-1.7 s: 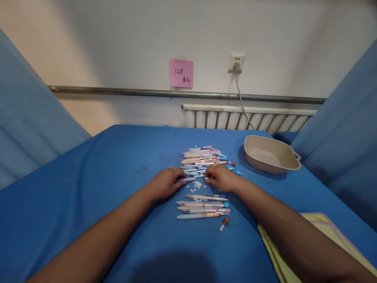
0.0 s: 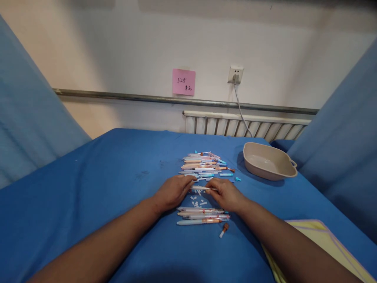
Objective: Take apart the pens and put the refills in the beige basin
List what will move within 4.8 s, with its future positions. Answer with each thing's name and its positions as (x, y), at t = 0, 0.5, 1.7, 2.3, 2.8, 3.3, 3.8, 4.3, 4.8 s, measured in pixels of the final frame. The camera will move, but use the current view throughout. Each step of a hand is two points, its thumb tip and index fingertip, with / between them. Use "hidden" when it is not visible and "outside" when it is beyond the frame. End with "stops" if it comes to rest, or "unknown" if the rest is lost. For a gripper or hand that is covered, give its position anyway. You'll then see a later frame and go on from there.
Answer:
white pen with blue top: (201, 188) (200, 187) (194, 181) hidden hidden hidden hidden hidden hidden
pale pink pen: (201, 209) (201, 209) (201, 209) (200, 209) (198, 194) (199, 190) (199, 189) (199, 188) (199, 185)
left hand: (195, 186)/(198, 181) (196, 191)/(199, 177) (184, 183)/(185, 179) (196, 198)/(197, 194) (196, 196)/(199, 190) (194, 188)/(198, 182) (197, 192)/(200, 179) (198, 195)/(203, 181) (187, 183)/(190, 181)
right hand: (207, 192)/(206, 192) (207, 190)/(206, 191) (207, 188)/(206, 188) (207, 211)/(205, 203) (205, 196)/(204, 198) (205, 192)/(205, 194) (206, 191)/(205, 192) (206, 191)/(205, 192) (217, 180)/(216, 182)

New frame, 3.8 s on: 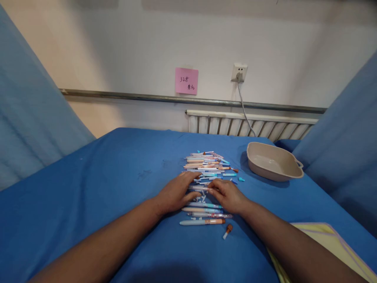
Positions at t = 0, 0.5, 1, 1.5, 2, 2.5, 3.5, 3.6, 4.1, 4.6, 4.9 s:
light blue pen with teal top: (205, 205) (205, 205) (205, 205) (205, 205) (205, 205) (205, 205) (206, 188) (207, 188) (206, 189) (204, 185) hidden
left hand: (200, 192)/(203, 179) (201, 195)/(206, 181) (190, 183)/(192, 181) (191, 189)/(193, 186) (196, 194)/(198, 190) (199, 200)/(199, 194) (200, 192)/(203, 180) (197, 187)/(201, 181) (202, 190)/(204, 184) (196, 187)/(199, 181) (200, 190)/(205, 184)
right hand: (209, 191)/(208, 192) (209, 191)/(208, 192) (220, 180)/(219, 182) (210, 189)/(210, 190) (210, 194)/(209, 194) (215, 188)/(212, 186) (211, 191)/(210, 194) (213, 190)/(212, 192) (216, 189)/(213, 187) (220, 185)/(217, 184) (209, 209)/(207, 203)

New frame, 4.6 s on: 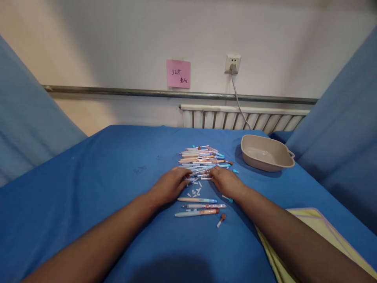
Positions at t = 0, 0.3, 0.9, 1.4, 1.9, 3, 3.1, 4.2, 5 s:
peach pen with blue top: (197, 200) (197, 200) (196, 186) (195, 185) (192, 181) (194, 192) (197, 187) hidden hidden
lilac patterned pen: (204, 206) (204, 206) (204, 206) (204, 206) (204, 206) (204, 206) (204, 206) (198, 187) (198, 186)
left hand: (189, 181)/(192, 175) (193, 184)/(199, 178) (194, 185)/(196, 182) (195, 189)/(198, 174) (183, 176)/(187, 172) (191, 192)/(191, 191) (194, 191)/(192, 191) (197, 194)/(202, 183) (186, 182)/(190, 177)
right hand: (213, 178)/(210, 177) (203, 201)/(201, 196) (203, 187)/(205, 193) (204, 186)/(204, 188) (213, 184)/(212, 184) (208, 191)/(206, 189) (210, 189)/(207, 187) (205, 189)/(206, 194) (213, 189)/(212, 189)

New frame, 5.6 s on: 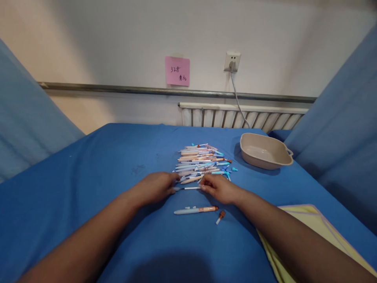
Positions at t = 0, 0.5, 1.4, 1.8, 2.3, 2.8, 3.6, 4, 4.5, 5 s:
lilac patterned pen: (188, 189) (199, 181) hidden hidden hidden hidden hidden hidden hidden hidden
light blue pen with orange top: (196, 210) (196, 210) (199, 186) (199, 185) (197, 185) (199, 186) (195, 187) hidden hidden hidden
brown pen plunger: (220, 216) (220, 216) (220, 216) (220, 216) (220, 216) (220, 216) (220, 216) (220, 216) (211, 190) hidden
left hand: (175, 190)/(180, 183) (196, 188)/(195, 186) (196, 188)/(197, 188) (194, 186)/(197, 175) (193, 184)/(194, 176) (197, 192)/(194, 191) (191, 190)/(190, 187) (213, 217)/(216, 205) (206, 192)/(212, 192) (201, 192)/(197, 167)
right hand: (201, 188)/(201, 189) (211, 183)/(208, 183) (204, 188)/(206, 193) (205, 187)/(207, 189) (207, 185)/(209, 186) (209, 177)/(212, 180) (209, 187)/(209, 185) (222, 189)/(225, 189) (216, 190)/(216, 188) (203, 192)/(201, 168)

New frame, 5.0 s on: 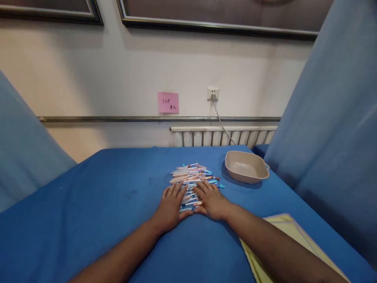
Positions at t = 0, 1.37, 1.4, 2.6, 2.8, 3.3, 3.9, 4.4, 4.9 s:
beige basin: (246, 167) (245, 163) (244, 163) (236, 170) stops
left hand: (193, 213)/(189, 188) (184, 188)/(183, 176) (184, 188)/(183, 177) (74, 180)/(131, 185) (135, 139)/(151, 159) (147, 142)/(158, 162) (149, 142)/(160, 162) (155, 142)/(163, 162) (177, 184)/(174, 200)
right hand: (195, 213)/(193, 189) (231, 173)/(231, 174) (232, 173)/(231, 176) (276, 150)/(242, 168) (242, 134)/(228, 151) (224, 137)/(218, 155) (223, 137)/(216, 155) (222, 137)/(214, 155) (197, 156)/(198, 176)

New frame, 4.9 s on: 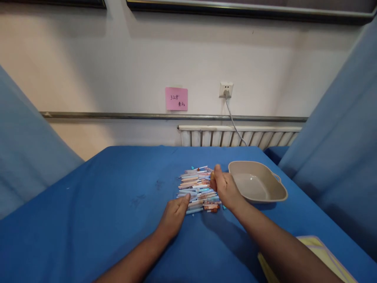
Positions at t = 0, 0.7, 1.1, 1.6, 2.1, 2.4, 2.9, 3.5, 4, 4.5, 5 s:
white pen refill: hidden hidden hidden (205, 206) (210, 206) (209, 205) (212, 207) (210, 210) (211, 199) (208, 202) (209, 208)
left hand: (191, 196)/(187, 214) (196, 222)/(191, 227) (193, 219)/(195, 214) (192, 216)/(195, 209) (193, 217)/(195, 212) (192, 215)/(194, 209) (185, 201)/(187, 203) (189, 205)/(191, 208) (187, 204)/(190, 205) (194, 210)/(196, 209) (203, 221)/(203, 226)
right hand: (216, 168)/(215, 190) (215, 207)/(214, 208) (216, 208)/(213, 207) (215, 211)/(214, 211) (221, 205)/(220, 208) (218, 208)/(216, 209) (219, 209)/(216, 209) (220, 211)/(216, 211) (218, 197)/(219, 201) (217, 198)/(219, 203) (216, 201)/(216, 206)

